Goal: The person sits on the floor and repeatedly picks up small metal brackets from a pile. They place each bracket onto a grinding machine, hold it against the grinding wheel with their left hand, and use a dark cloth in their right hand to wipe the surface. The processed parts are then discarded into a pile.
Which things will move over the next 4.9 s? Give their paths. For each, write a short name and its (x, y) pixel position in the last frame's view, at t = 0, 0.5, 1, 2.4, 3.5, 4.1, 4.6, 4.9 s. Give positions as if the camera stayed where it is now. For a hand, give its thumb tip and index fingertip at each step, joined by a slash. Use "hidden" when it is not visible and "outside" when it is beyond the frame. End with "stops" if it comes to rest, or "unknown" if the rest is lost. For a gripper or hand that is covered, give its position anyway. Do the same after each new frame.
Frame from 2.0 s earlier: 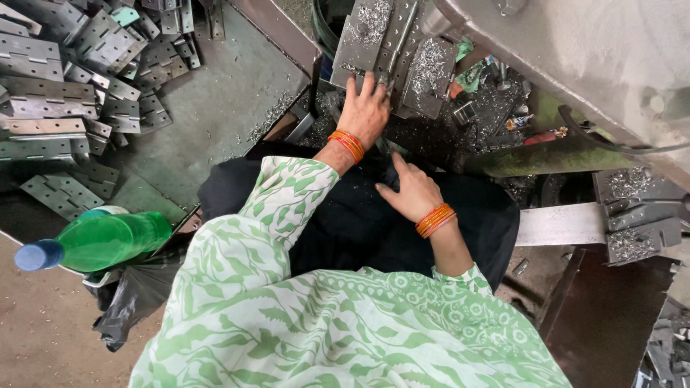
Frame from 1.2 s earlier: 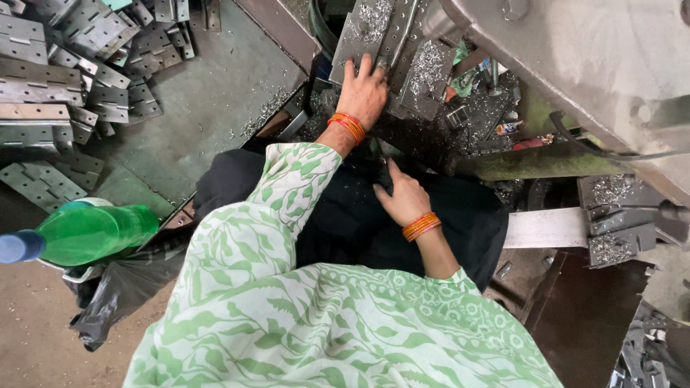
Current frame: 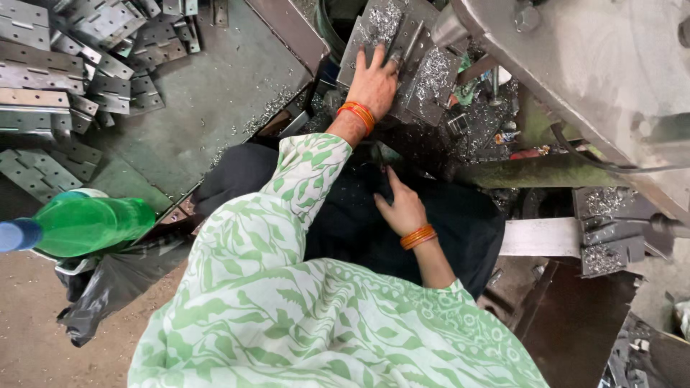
metal lever with dark cloth-wrapped grip: (381, 162) (369, 172) (385, 159) stops
perforated steel hinge: (410, 47) (411, 40) (396, 77) (397, 81) hidden (398, 84) (398, 70) (400, 69)
left hand: (389, 85)/(387, 77) (395, 73)/(395, 57) (375, 118)/(373, 110) (389, 111)/(388, 93) (379, 116)/(383, 98) (381, 114)/(382, 100) (381, 105)/(377, 99) (382, 104)/(379, 98)
right hand: (375, 197)/(390, 164) (363, 211)/(381, 176) (377, 194)/(393, 157) (407, 124)/(411, 103) (420, 282)/(421, 273) (569, 273)/(553, 247) (376, 203)/(394, 166) (378, 199)/(398, 168)

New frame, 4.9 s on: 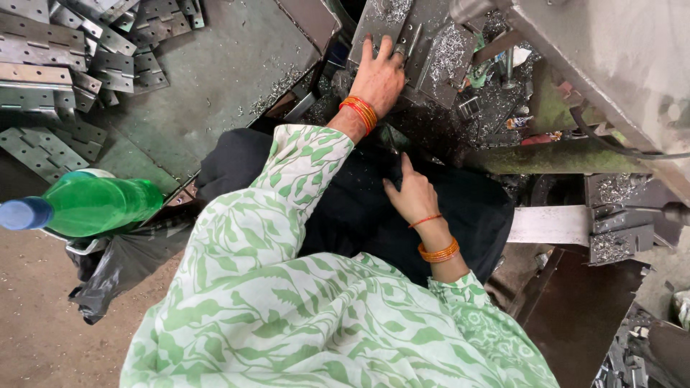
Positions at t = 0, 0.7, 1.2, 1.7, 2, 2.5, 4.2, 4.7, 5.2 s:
metal lever with dark cloth-wrapped grip: (394, 142) (393, 142) (383, 153) (378, 161) (386, 145) (382, 149) (367, 126) (366, 122) (367, 120)
perforated steel hinge: (413, 45) (415, 36) (416, 34) (419, 37) (418, 24) (423, 13) hidden hidden hidden
bunch of steel hinges: (65, 52) (65, 52) (65, 52) (65, 52) (65, 52) (65, 52) (65, 52) (65, 52) outside
left hand: (393, 82)/(389, 76) (397, 73)/(394, 69) (392, 70)/(390, 63) (397, 70)/(396, 58) (397, 61)/(396, 53) (401, 62)/(398, 55) unknown
right hand: (385, 182)/(407, 151) (384, 181)/(403, 154) (376, 188)/(395, 153) (369, 191)/(387, 162) (382, 181)/(398, 151) (375, 186)/(394, 152) (375, 172)/(388, 140) (373, 167)/(383, 133) (374, 165)/(384, 133)

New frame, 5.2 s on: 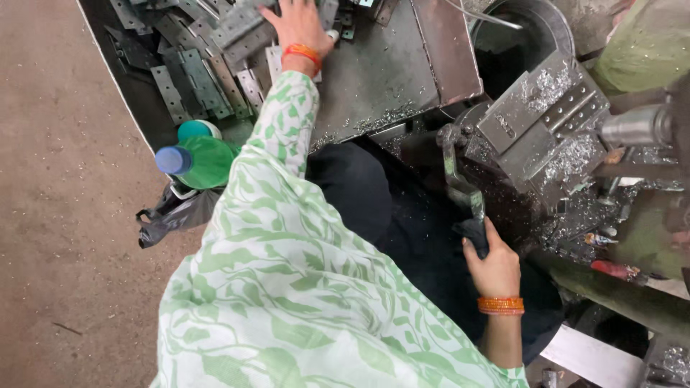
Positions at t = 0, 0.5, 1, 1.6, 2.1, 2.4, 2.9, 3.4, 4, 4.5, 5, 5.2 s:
metal lever with dark cloth-wrapped grip: (465, 192) (471, 201) (471, 207) (464, 206) (463, 201) stops
bunch of steel hinges: (250, 30) (320, 86) (317, 81) (262, 81) (279, 70) (307, 92) (261, 72) (269, 75) (332, 66) (326, 65) (322, 72) (317, 73)
left hand: (333, 34)/outside (308, 88)/(307, 63) (305, 94)/(299, 72) (239, 82)/(200, 79) (252, 53)/(227, 61) (350, 56)/(322, 45) (215, 68)/(191, 74) (231, 64)/(215, 72) (311, 38)/(299, 54) (310, 57)/(288, 53) (311, 110)/(279, 85) (320, 137)/(283, 89)

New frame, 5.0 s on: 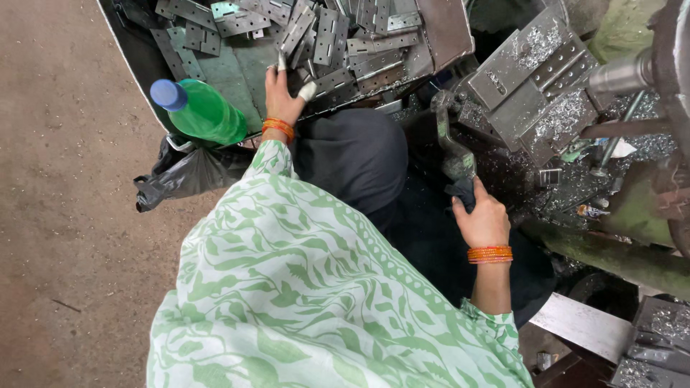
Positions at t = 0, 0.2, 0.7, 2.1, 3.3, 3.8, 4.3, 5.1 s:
metal lever with dark cloth-wrapped grip: (457, 160) (458, 159) (454, 159) (455, 157) (483, 167) (479, 168) (478, 169) (472, 173)
perforated steel hinge: hidden hidden hidden hidden (539, 110) (532, 105) (546, 73) (556, 74)
bunch of steel hinges: (318, 43) (314, 44) (343, 39) (345, 25) (333, 26) stops
left hand: (309, 84)/(277, 60) (320, 111)/(281, 63) (339, 78)/(317, 47) (313, 4)/outside (489, 137)/(512, 128) (496, 124)/(493, 118) (505, 112)/(501, 109) (501, 116)/(505, 107)

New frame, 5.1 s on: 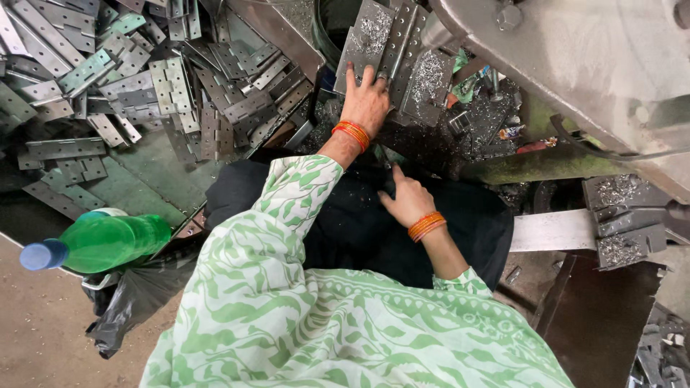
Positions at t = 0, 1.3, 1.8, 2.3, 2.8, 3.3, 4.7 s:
metal lever with dark cloth-wrapped grip: (386, 160) (381, 166) (381, 164) (367, 177) (384, 160) stops
perforated steel hinge: (402, 45) (403, 52) (401, 47) (399, 44) (394, 81) (397, 91) (392, 70)
left hand: (379, 101)/(380, 91) (385, 79)/(385, 70) (382, 89)/(383, 78) (382, 78)/(385, 64) (375, 120)/(376, 109) (384, 111)/(387, 100) (379, 105)/(376, 97)
right hand: (382, 196)/(397, 163) (379, 201)/(393, 168) (379, 200)/(392, 169) (367, 217)/(383, 182) (381, 192)/(399, 159) (387, 181)/(402, 154) (382, 191)/(399, 158)

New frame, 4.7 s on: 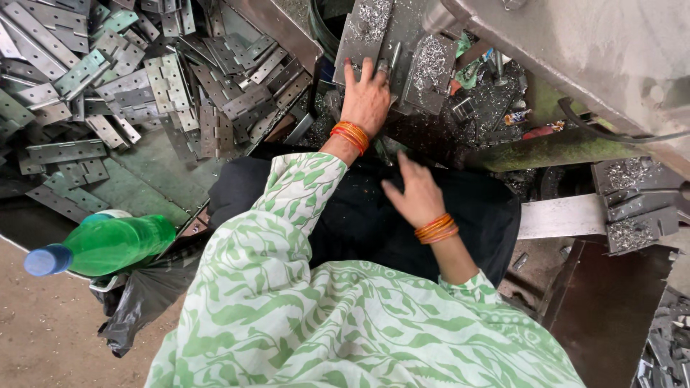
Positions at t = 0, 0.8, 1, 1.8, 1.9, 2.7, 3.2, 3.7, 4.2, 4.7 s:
metal lever with dark cloth-wrapped grip: (389, 151) (376, 164) (373, 166) (386, 156) (384, 157) (365, 152) (368, 149) (389, 152) (388, 154) (381, 161)
perforated steel hinge: (395, 60) (399, 44) (397, 38) (403, 31) (404, 30) (299, 55) hidden hidden hidden hidden
perforated steel hinge: hidden hidden hidden hidden hidden hidden (238, 78) (401, 48) (400, 45) (402, 36)
left hand: (382, 97)/(378, 89) (383, 82)/(383, 72) (384, 82)/(382, 74) (388, 77)/(386, 67) (388, 74)/(385, 66) (288, 69)/(281, 50) (258, 98)/(253, 82) (398, 117)/(406, 84) (382, 100)/(376, 90) (381, 90)/(378, 79)
right hand: (386, 185)/(403, 151) (371, 203)/(389, 167) (369, 202)/(386, 166) (384, 191)/(396, 157) (382, 194)/(395, 159) (379, 192)/(393, 160) (379, 191)/(394, 158) (386, 187)/(399, 153) (384, 190)/(397, 155) (377, 195)/(391, 160)

